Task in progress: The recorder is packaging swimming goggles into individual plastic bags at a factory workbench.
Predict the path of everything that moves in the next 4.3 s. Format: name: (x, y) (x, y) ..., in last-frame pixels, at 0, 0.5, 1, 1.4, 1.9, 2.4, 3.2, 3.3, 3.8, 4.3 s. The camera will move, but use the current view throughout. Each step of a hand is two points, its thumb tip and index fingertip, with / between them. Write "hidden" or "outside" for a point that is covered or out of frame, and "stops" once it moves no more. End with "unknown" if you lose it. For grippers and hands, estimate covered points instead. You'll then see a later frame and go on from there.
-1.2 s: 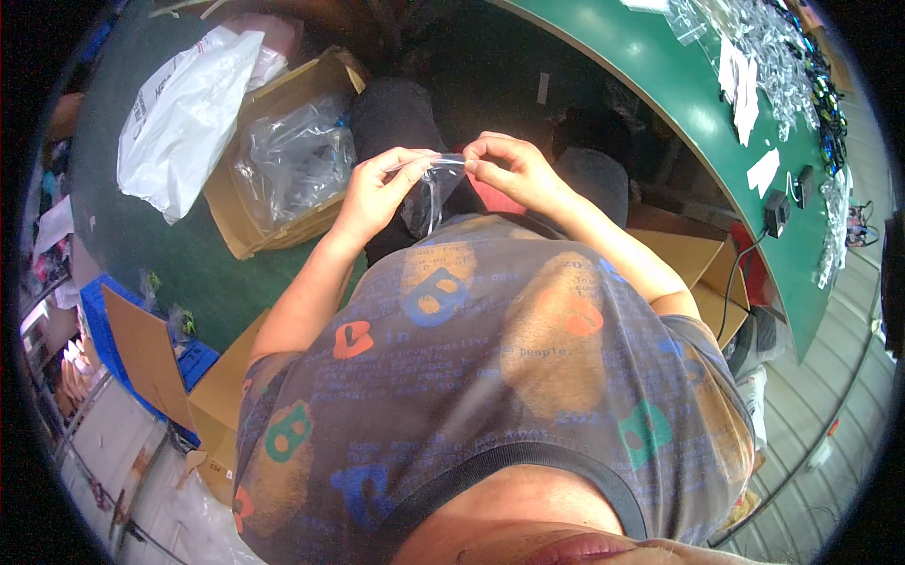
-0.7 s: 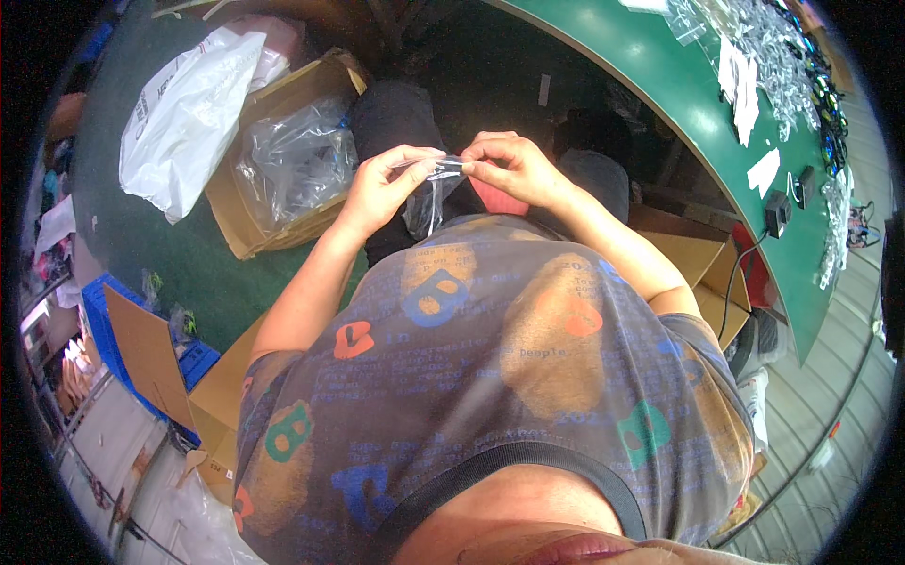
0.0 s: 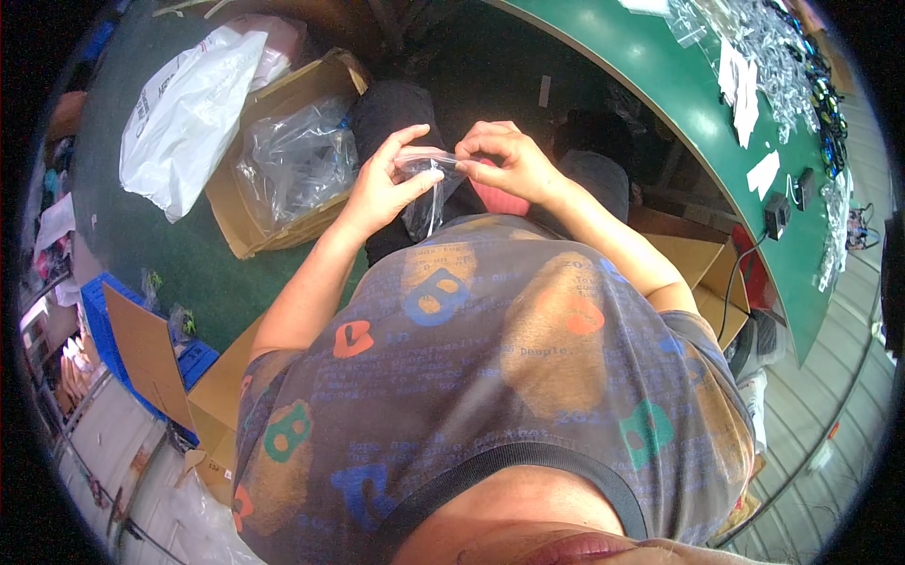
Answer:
clear plastic bag with swimming goggles: (430, 194) (428, 192) (427, 193) (429, 194) (427, 202) (428, 219) (440, 188) (441, 188) (530, 197) (764, 334)
left hand: (435, 177)/(429, 132) (438, 177)/(428, 131) (442, 179)/(430, 129) (445, 180)/(433, 129) (449, 183)/(429, 123) (458, 184)/(426, 112) (451, 173)/(424, 110) (454, 171)/(434, 117) (505, 212)/(505, 207) (481, 140)/(479, 141)
right hand: (464, 172)/(463, 161) (464, 171)/(463, 163) (452, 167)/(455, 161) (448, 163)/(448, 159) (438, 163)/(440, 157) (426, 172)/(432, 165) (456, 172)/(457, 140) (472, 170)/(475, 145) (565, 228)/(562, 216) (789, 375)/(786, 368)

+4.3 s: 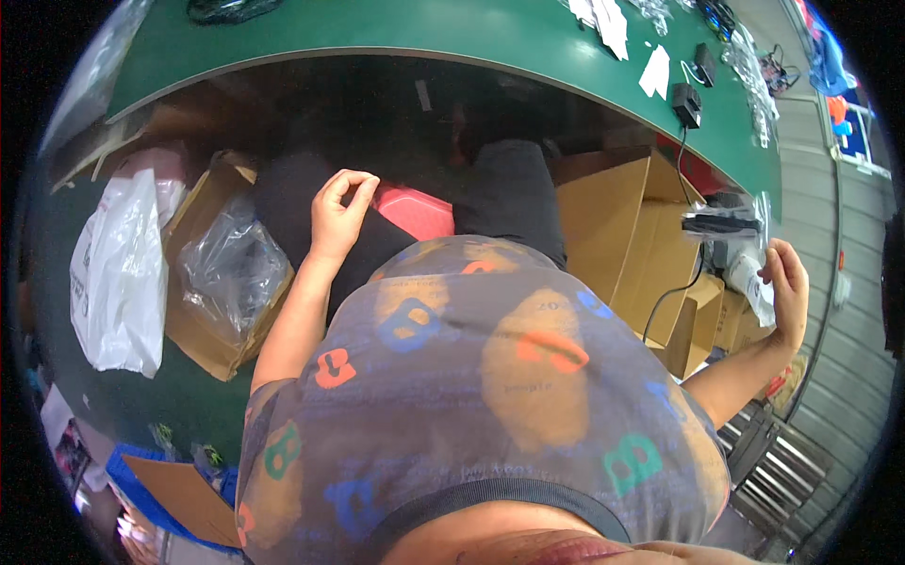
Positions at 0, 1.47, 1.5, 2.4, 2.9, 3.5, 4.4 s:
small white paper strip: (423, 95) (423, 95) (423, 95) (423, 95) (423, 95) (407, 116) (316, 115)
left hand: (373, 182)/(372, 184) (298, 183)/(297, 180) (304, 178)/(303, 175) (326, 245)/(313, 237) (326, 252)/(311, 245) (323, 241)/(310, 234) (298, 245)/(297, 244)
right hand: (768, 250)/(762, 245) (547, 136)/(549, 132) (526, 138)/(527, 134) (424, 151)/(429, 146) (412, 102)/(420, 94) (393, 118)/(402, 118) (310, 102)/(305, 95)

